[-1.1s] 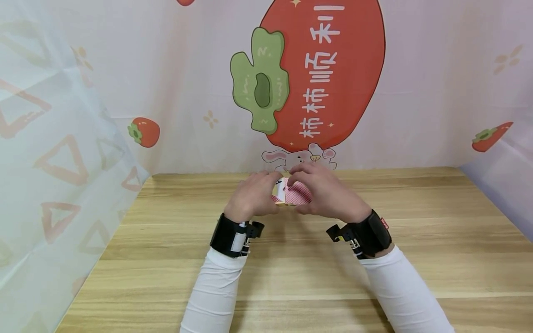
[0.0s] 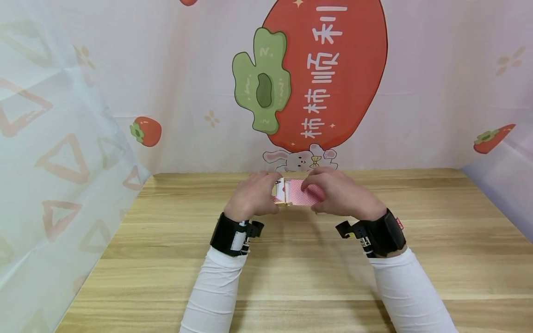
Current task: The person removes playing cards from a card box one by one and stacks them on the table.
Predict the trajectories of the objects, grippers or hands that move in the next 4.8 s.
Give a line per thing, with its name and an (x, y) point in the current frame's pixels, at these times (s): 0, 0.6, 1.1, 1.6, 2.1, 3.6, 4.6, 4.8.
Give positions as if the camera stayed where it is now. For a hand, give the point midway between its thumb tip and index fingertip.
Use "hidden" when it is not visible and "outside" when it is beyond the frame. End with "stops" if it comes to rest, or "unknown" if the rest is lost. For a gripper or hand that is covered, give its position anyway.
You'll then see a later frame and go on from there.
pink-backed playing card: (304, 192) (318, 178) (320, 182) (320, 187) (321, 193) (317, 195) (322, 199) (322, 199)
right hand: (303, 202) (312, 188) (316, 191) (315, 192) (316, 193) (317, 202) stops

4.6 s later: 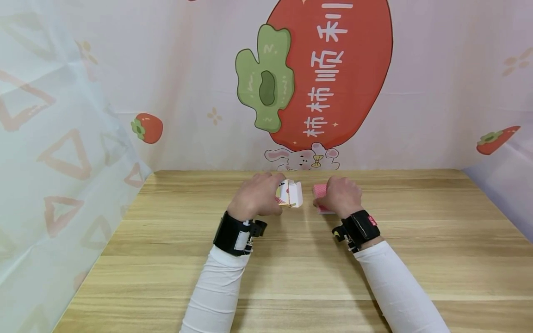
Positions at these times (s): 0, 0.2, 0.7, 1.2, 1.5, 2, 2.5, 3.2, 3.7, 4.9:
pink-backed playing card: hidden hidden hidden hidden hidden (296, 188) (298, 190) (301, 188) (304, 190) (317, 182)
right hand: (319, 201) (319, 200) (320, 200) (312, 183) (292, 188) (293, 193) (295, 194) (308, 184) (294, 200) (314, 192)

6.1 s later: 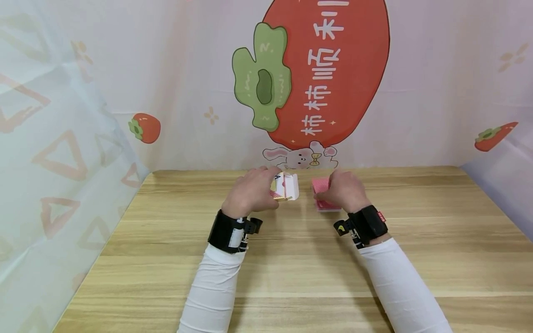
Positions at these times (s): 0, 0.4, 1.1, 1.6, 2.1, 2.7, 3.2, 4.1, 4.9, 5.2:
right hand: (320, 197) (319, 199) (319, 199) (319, 197) (319, 197) (319, 198) (319, 197) (320, 189) (287, 190) (288, 192)

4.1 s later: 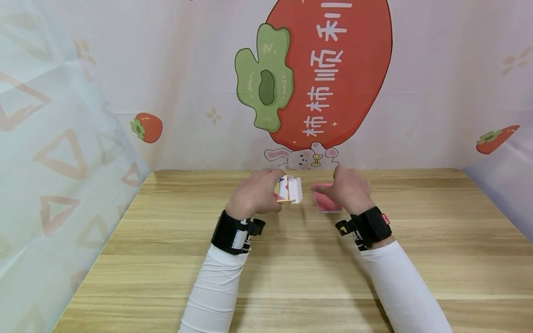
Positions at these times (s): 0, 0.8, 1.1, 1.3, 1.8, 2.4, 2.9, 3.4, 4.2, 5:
pink-backed playing card: hidden hidden hidden (296, 185) (295, 183) (295, 181) (295, 182) (297, 188) (301, 190) (307, 187)
right hand: (322, 190) (288, 191) (290, 192) (291, 193) (296, 189) (299, 180) (297, 182) (289, 194) (292, 200) (305, 197)

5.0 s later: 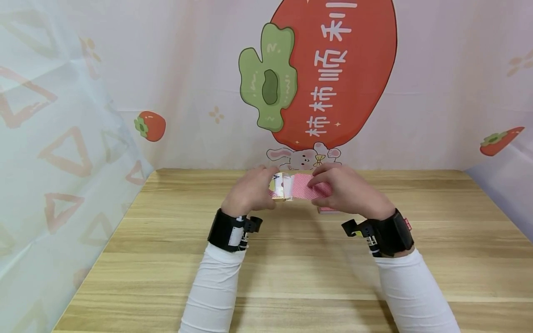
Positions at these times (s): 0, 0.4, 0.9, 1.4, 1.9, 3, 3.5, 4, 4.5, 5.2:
pink-backed playing card: (310, 187) (322, 175) (325, 180) (327, 190) (325, 194) (323, 195) (328, 199) stops
left hand: (272, 190) (268, 189) (269, 189) (270, 189) (270, 189) (271, 190) (271, 191) (271, 190) (277, 190) (286, 188)
right hand: (308, 197) (318, 184) (321, 185) (323, 192) (322, 198) (323, 198) (323, 198) (324, 194) (295, 180) (294, 192)

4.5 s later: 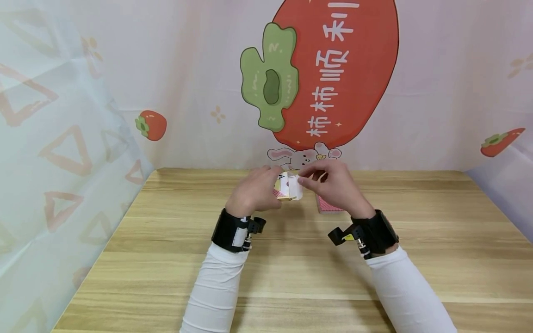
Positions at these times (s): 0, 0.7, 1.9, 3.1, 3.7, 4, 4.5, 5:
pink-backed playing card: hidden (299, 186) (300, 182) (307, 191) (312, 190) (323, 184) (328, 181) (328, 190)
right hand: (296, 180) (295, 192) (309, 182) (298, 202) (308, 200) (319, 193) (324, 186) (323, 190)

